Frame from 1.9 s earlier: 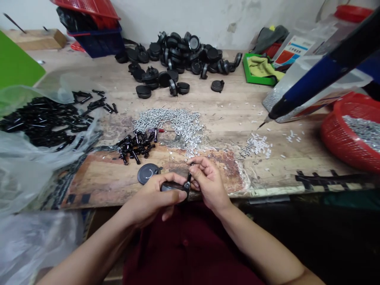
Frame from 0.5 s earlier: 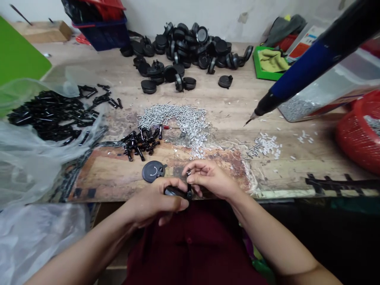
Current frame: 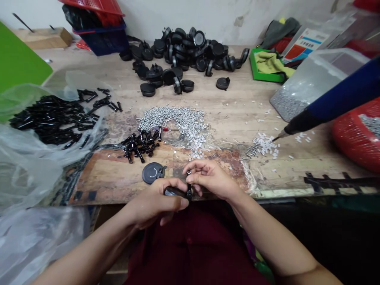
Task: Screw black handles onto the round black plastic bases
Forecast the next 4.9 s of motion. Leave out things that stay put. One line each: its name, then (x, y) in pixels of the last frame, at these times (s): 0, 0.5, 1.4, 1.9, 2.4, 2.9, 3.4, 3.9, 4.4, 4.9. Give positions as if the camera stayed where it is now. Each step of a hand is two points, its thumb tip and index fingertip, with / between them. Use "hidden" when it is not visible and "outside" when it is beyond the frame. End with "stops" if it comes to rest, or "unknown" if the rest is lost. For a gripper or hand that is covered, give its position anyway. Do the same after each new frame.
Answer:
round black plastic base: (176, 192) (175, 189) (178, 185) (181, 183) (182, 186) (179, 185) (175, 164) (186, 159) (188, 167) (186, 178)
black handle: (189, 180) (188, 175) (188, 171) (187, 167) (188, 170) (188, 168) (167, 150) (173, 151) (179, 158) hidden
left hand: (189, 202)/(187, 194) (188, 196)/(186, 188) (189, 185)/(187, 179) (189, 186)/(187, 177) (192, 188)/(191, 183) (189, 188)/(189, 182) (176, 164)/(175, 156) (173, 162)/(172, 153) (174, 165)/(181, 152) (175, 175)/(183, 171)
right hand: (186, 180)/(185, 175) (185, 174)/(185, 169) (184, 165)/(180, 159) (183, 161)/(179, 156) (185, 165)/(180, 159) (184, 163)/(181, 158) (180, 167)/(181, 149) (177, 166)/(181, 148) (181, 183)/(182, 152) (176, 196)/(182, 161)

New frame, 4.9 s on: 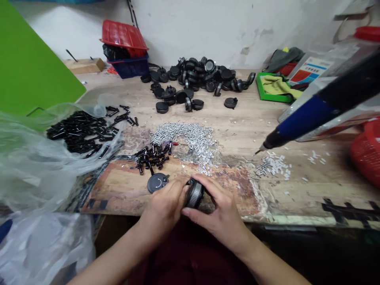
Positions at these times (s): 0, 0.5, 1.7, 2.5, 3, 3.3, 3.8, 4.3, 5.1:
round black plastic base: (194, 195) (192, 205) (191, 213) (194, 208) (194, 211) (194, 212) (193, 209) (195, 207) (200, 209)
left hand: (184, 190)/(191, 186) (179, 195)/(190, 191) (183, 202)/(191, 201) (186, 199)/(190, 194) (187, 205)/(192, 206) (185, 210)/(192, 215) (183, 207)/(194, 194) (189, 197)/(189, 191) (187, 202)/(195, 196)
right hand: (184, 213)/(191, 177) (184, 225)/(185, 186) (182, 237)/(186, 197) (184, 229)/(190, 190) (184, 236)/(192, 195) (185, 238)/(193, 195) (184, 230)/(190, 190) (184, 230)/(193, 188) (197, 229)/(192, 190)

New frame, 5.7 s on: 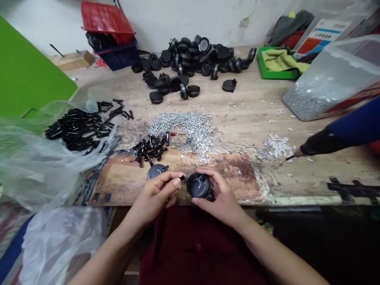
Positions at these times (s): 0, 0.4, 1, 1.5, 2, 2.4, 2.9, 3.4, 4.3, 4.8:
round black plastic base: (198, 186) (190, 185) (195, 184) (193, 183) (194, 183) (195, 181) (195, 181) (192, 178) (192, 193) (195, 191)
black handle: (181, 178) (177, 181) (184, 182) (189, 183) hidden hidden hidden hidden hidden hidden
left hand: (180, 180)/(184, 178) (182, 183)/(182, 179) (193, 185)/(197, 182) (192, 187)/(194, 182) (193, 185)/(195, 181) (190, 188)/(196, 183) (191, 189)/(197, 183) (190, 191)/(196, 182) (186, 190)/(187, 184) (188, 186)/(190, 181)
right hand: (196, 198)/(198, 173) (188, 199)/(194, 176) (200, 182)/(194, 175) (200, 183)/(195, 175) (199, 183)/(194, 175) (199, 183)/(195, 175) (199, 182)/(195, 175) (199, 181)/(194, 176) (187, 211)/(190, 178) (188, 208)/(194, 177)

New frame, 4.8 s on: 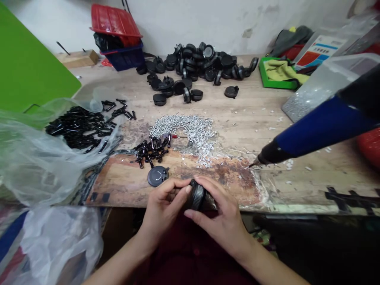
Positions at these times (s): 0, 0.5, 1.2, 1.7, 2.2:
round black plastic base: (197, 196) (199, 181) (202, 179) (205, 176) (205, 180)
black handle: hidden (196, 182) (203, 186) (206, 187) (204, 194)
left hand: (190, 190)/(192, 185) (186, 183)/(190, 180) (183, 151)/(182, 154) (201, 167)/(202, 167) (199, 178)/(203, 179)
right hand: (189, 212)/(196, 181) (202, 186)/(202, 169) (210, 183)/(209, 169) (211, 181)/(211, 165) (211, 184)/(208, 167)

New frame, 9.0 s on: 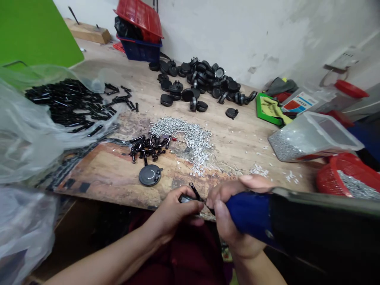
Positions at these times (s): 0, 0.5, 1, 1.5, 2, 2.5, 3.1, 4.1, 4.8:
round black plastic base: (190, 203) (189, 211) (115, 178) (116, 167) stops
black handle: (195, 192) (195, 202) (112, 169) (113, 165) stops
black handle: hidden hidden hidden hidden hidden hidden (175, 172) (135, 175) (153, 177)
blue and black electric screwdriver: hidden (295, 181) (294, 158) stops
left hand: (204, 206)/(195, 202) (206, 222)/(202, 210) (130, 179)/(123, 164) (129, 165)/(116, 145) (163, 150)/(160, 152) (166, 150)/(163, 151) (180, 169)/(179, 164) (143, 178)/(142, 175) (152, 179)/(158, 178)

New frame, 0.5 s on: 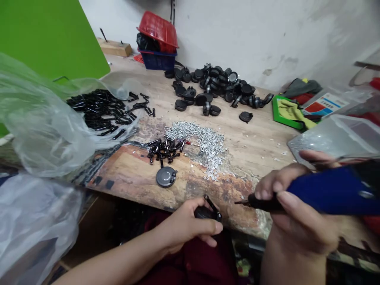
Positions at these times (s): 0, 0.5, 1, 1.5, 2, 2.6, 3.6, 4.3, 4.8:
round black plastic base: (205, 215) (138, 177) (139, 168) stops
black handle: (211, 206) (136, 169) (137, 166) stops
black handle: hidden hidden hidden hidden hidden (192, 175) (155, 175) (170, 178) hidden
blue and black electric screwdriver: (330, 192) (327, 166) stops
left hand: (225, 227)/(219, 215) (151, 178)/(144, 165) (150, 165)/(140, 147) (179, 153)/(176, 154) (183, 153)/(179, 154) (198, 172)/(196, 167) (163, 179)/(162, 175) (170, 180)/(174, 179) (172, 186)/(179, 181)
right hand: (286, 192)/(311, 154) (176, 210)/(172, 195) (170, 183)/(169, 176) (209, 169)/(206, 171) (209, 175)/(208, 178) (204, 173)/(202, 179) (178, 176)/(178, 173) (175, 183)/(173, 176) (175, 182)/(172, 177)

